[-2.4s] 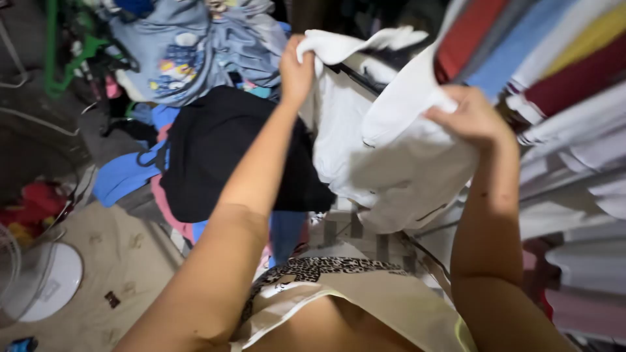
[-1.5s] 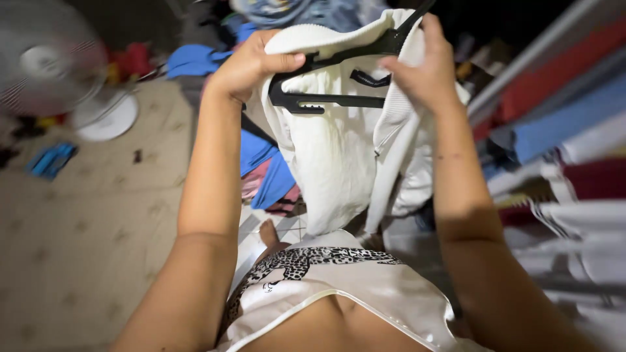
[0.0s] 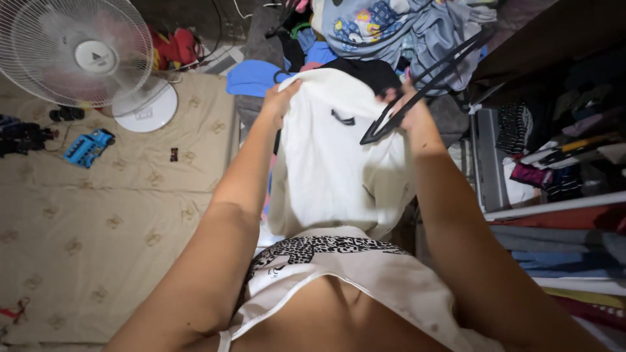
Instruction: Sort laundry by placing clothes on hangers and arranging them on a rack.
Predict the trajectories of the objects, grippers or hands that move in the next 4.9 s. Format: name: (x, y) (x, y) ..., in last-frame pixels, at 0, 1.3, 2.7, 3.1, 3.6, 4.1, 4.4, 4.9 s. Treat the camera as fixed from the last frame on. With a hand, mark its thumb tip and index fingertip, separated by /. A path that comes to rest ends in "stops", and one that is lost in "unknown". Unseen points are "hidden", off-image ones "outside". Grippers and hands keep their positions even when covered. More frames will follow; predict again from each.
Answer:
white long-sleeved jacket: (337, 152) (369, 174) (568, 311) (596, 326) outside outside outside (612, 342)
black plastic hanger: (423, 86) (539, 151) stops
left hand: (301, 83)/(302, 84) (355, 140)/(351, 127) (579, 320)/(611, 281) outside outside outside outside outside
right hand: (412, 79)/(399, 85) (396, 102)/(389, 100) outside outside outside outside outside outside

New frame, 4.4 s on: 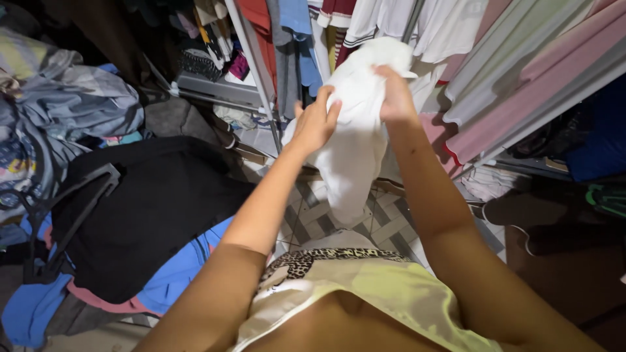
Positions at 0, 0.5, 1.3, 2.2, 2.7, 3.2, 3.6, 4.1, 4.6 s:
white long-sleeved jacket: (354, 127) (350, 131) (346, 131) (337, 145) (338, 140) (314, 133) (311, 139) (315, 143) (312, 138)
left hand: (338, 102)/(335, 89) (348, 111)/(349, 102) (343, 106)/(336, 90) (338, 119)/(344, 113) (330, 105)/(333, 98) (294, 103)/(295, 97) (315, 148)/(297, 102) (315, 134)/(310, 131) (315, 150)/(301, 116)
right hand: (376, 66)/(366, 63) (357, 85)/(348, 86) (371, 91)/(356, 89) (347, 106)/(333, 109) (344, 99)/(345, 89) (321, 97)/(313, 94) (328, 86)/(312, 86) (333, 90)/(314, 87) (294, 112)/(295, 95)

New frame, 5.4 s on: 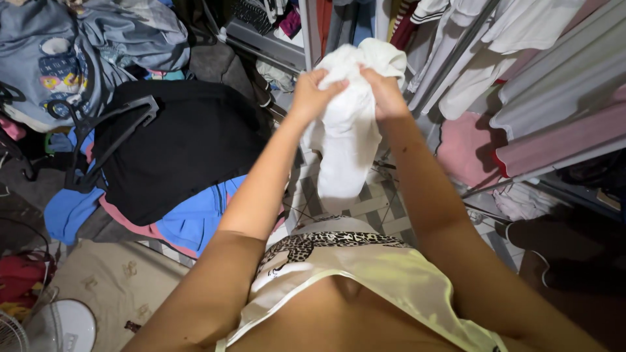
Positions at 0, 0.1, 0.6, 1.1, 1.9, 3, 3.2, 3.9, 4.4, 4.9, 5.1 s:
white long-sleeved jacket: (349, 115) (346, 110) (321, 99) (302, 108) (298, 112) (152, 150) (94, 183) (122, 217) (123, 217) (108, 223) (115, 219)
left hand: (346, 88)/(338, 83) (327, 71)/(322, 67) (178, 55)/(166, 50) (285, 81)/(287, 73) (298, 63)/(288, 42) (79, 212)/(92, 186) outside/(7, 224) (47, 204)/(35, 204) (79, 201)/(46, 203) (22, 205)/(38, 198) (23, 206)/(52, 201)
right hand: (362, 67)/(355, 58) (366, 62)/(357, 60) (364, 65)/(355, 63) (301, 47)/(284, 46) (307, 94)/(291, 82) (84, 49)/(54, 64) (1, 75)/outside (78, 166)/(86, 166) (76, 167)/(74, 165) (48, 198)/(45, 187) (72, 180)/(66, 176)

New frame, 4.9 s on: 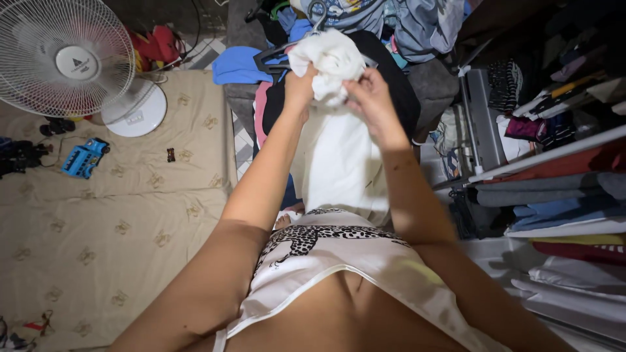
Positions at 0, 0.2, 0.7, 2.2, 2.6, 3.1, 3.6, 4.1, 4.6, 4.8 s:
white long-sleeved jacket: (340, 132) (341, 132) (338, 130) (353, 145) (356, 135) (359, 142) (363, 134) (357, 147) (352, 128) (353, 128)
left hand: (319, 62)/(323, 63) (319, 64)/(324, 73) (332, 90)/(320, 64) (360, 93)/(350, 62) (341, 51)/(347, 56) (345, 66)/(363, 69) (354, 78)/(352, 66) (357, 45)/(354, 56) (357, 62)/(353, 54) (361, 85)/(352, 70)
right hand: (345, 82)/(349, 70) (361, 81)/(356, 71) (341, 73)/(346, 58) (390, 63)/(387, 63) (370, 78)/(372, 69) (368, 97)/(365, 94) (399, 64)/(397, 60) (374, 69)/(381, 62) (374, 66)/(382, 60) (395, 70)/(387, 66)

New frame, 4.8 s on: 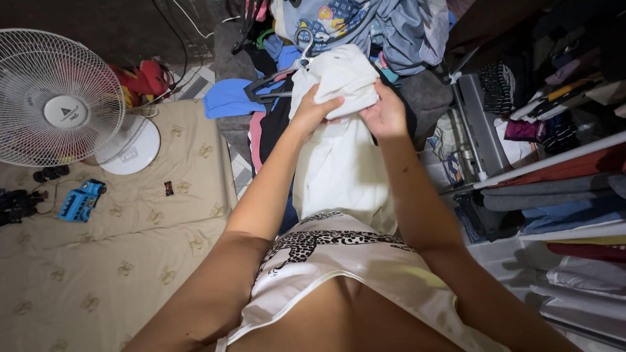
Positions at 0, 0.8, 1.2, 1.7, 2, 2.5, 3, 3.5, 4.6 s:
left hand: (342, 97)/(333, 84) (335, 81)/(331, 86) (315, 79)/(315, 81) (335, 115)/(335, 107) (336, 97)/(346, 104) (333, 86)/(353, 90) (309, 71)/(332, 66) (317, 94)/(318, 92) (314, 74)/(332, 77)
right hand: (375, 80)/(367, 77) (357, 96)/(359, 86) (335, 98)/(348, 92) (365, 100)/(356, 98) (366, 85)/(357, 92) (368, 83)/(354, 89) (351, 98)/(349, 100) (361, 86)/(360, 83) (356, 86)/(340, 83)

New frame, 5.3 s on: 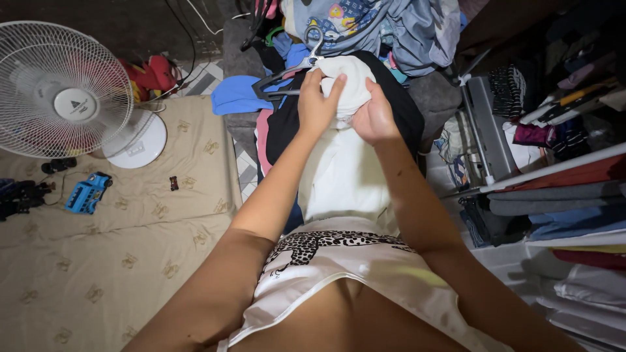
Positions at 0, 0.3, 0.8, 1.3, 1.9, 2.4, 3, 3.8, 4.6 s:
white long-sleeved jacket: (344, 142) (340, 139) (341, 140) (341, 143) (335, 152) (325, 138) (344, 136) (356, 133) (347, 135)
left hand: (333, 77)/(328, 75) (296, 47)/(299, 54) (252, 48)/(246, 50) (239, 74)/(227, 46) (329, 128)/(300, 104) (260, 43)/(266, 27) (324, 69)/(305, 20) (299, 31)/(278, 16) (336, 46)/(337, 61)
right hand: (369, 76)/(344, 69) (349, 98)/(354, 98) (365, 96)/(362, 82) (358, 91)/(365, 83) (328, 134)/(330, 131) (351, 162)/(377, 132) (422, 86)/(423, 68) (433, 68)/(412, 66) (359, 106)/(380, 71)

